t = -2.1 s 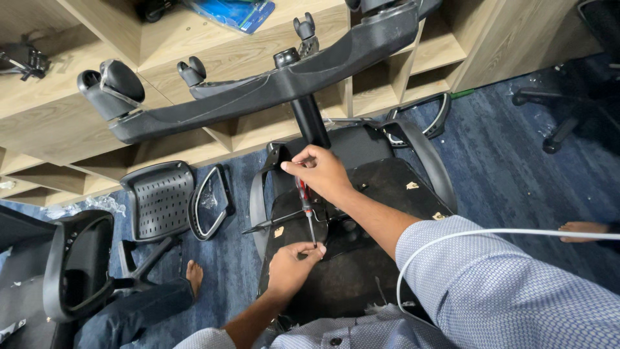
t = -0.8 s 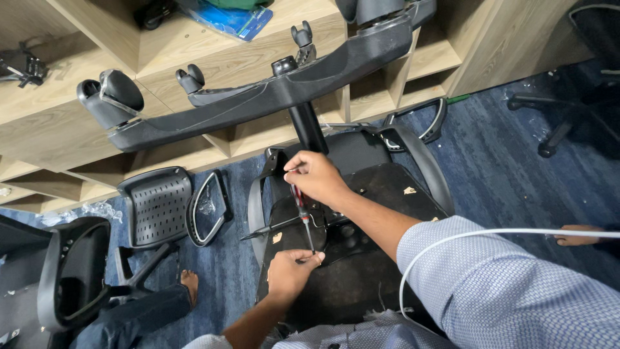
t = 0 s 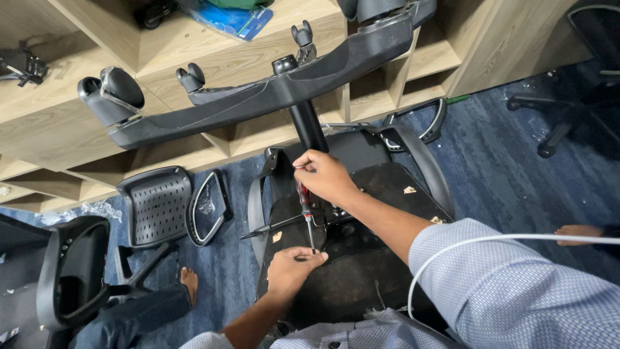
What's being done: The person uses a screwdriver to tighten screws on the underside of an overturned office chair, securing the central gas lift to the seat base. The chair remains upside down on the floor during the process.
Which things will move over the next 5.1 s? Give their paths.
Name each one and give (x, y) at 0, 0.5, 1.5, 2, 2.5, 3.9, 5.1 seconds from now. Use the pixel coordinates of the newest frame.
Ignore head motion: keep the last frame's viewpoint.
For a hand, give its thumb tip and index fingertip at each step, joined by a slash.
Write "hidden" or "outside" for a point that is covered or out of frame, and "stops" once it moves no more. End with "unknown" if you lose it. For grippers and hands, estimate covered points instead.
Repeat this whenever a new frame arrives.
red and black screwdriver: (307, 210) (309, 210) (304, 212) (305, 213) (338, 198) (366, 206) (372, 212)
left hand: (324, 257)/(315, 257) (323, 257)/(315, 259) (322, 255)/(313, 259) (316, 255)/(311, 254) (319, 257)/(312, 257) (314, 252)/(310, 252) (315, 247)/(303, 254)
right hand: (296, 174)/(297, 166) (296, 170)/(300, 170) (289, 174)/(292, 169) (305, 181)/(308, 165) (338, 161)/(340, 138) (340, 181)/(336, 168) (382, 232)/(383, 220)

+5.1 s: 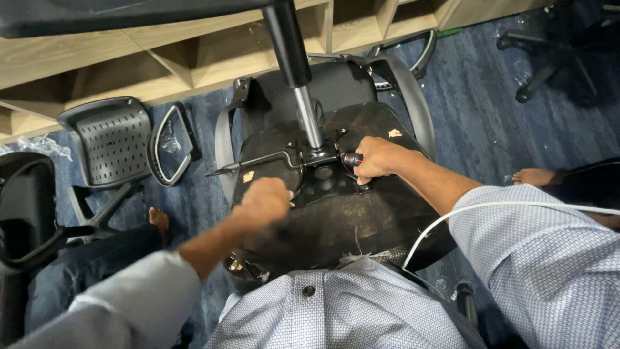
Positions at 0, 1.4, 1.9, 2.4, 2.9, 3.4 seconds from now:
red and black screwdriver: (354, 160) (360, 157) (364, 157) (364, 159) (395, 150) (357, 120)
left hand: (292, 195)/(279, 202) (321, 170)/(318, 172) (357, 179)/(356, 174) (361, 177)/(361, 170) (361, 178)/(359, 172) (369, 183)/(362, 177)
right hand: (363, 181)/(364, 169) (365, 177)/(370, 172) (369, 179)/(367, 172) (367, 181)/(367, 173) (374, 166)/(367, 158) (341, 83)/(341, 66)

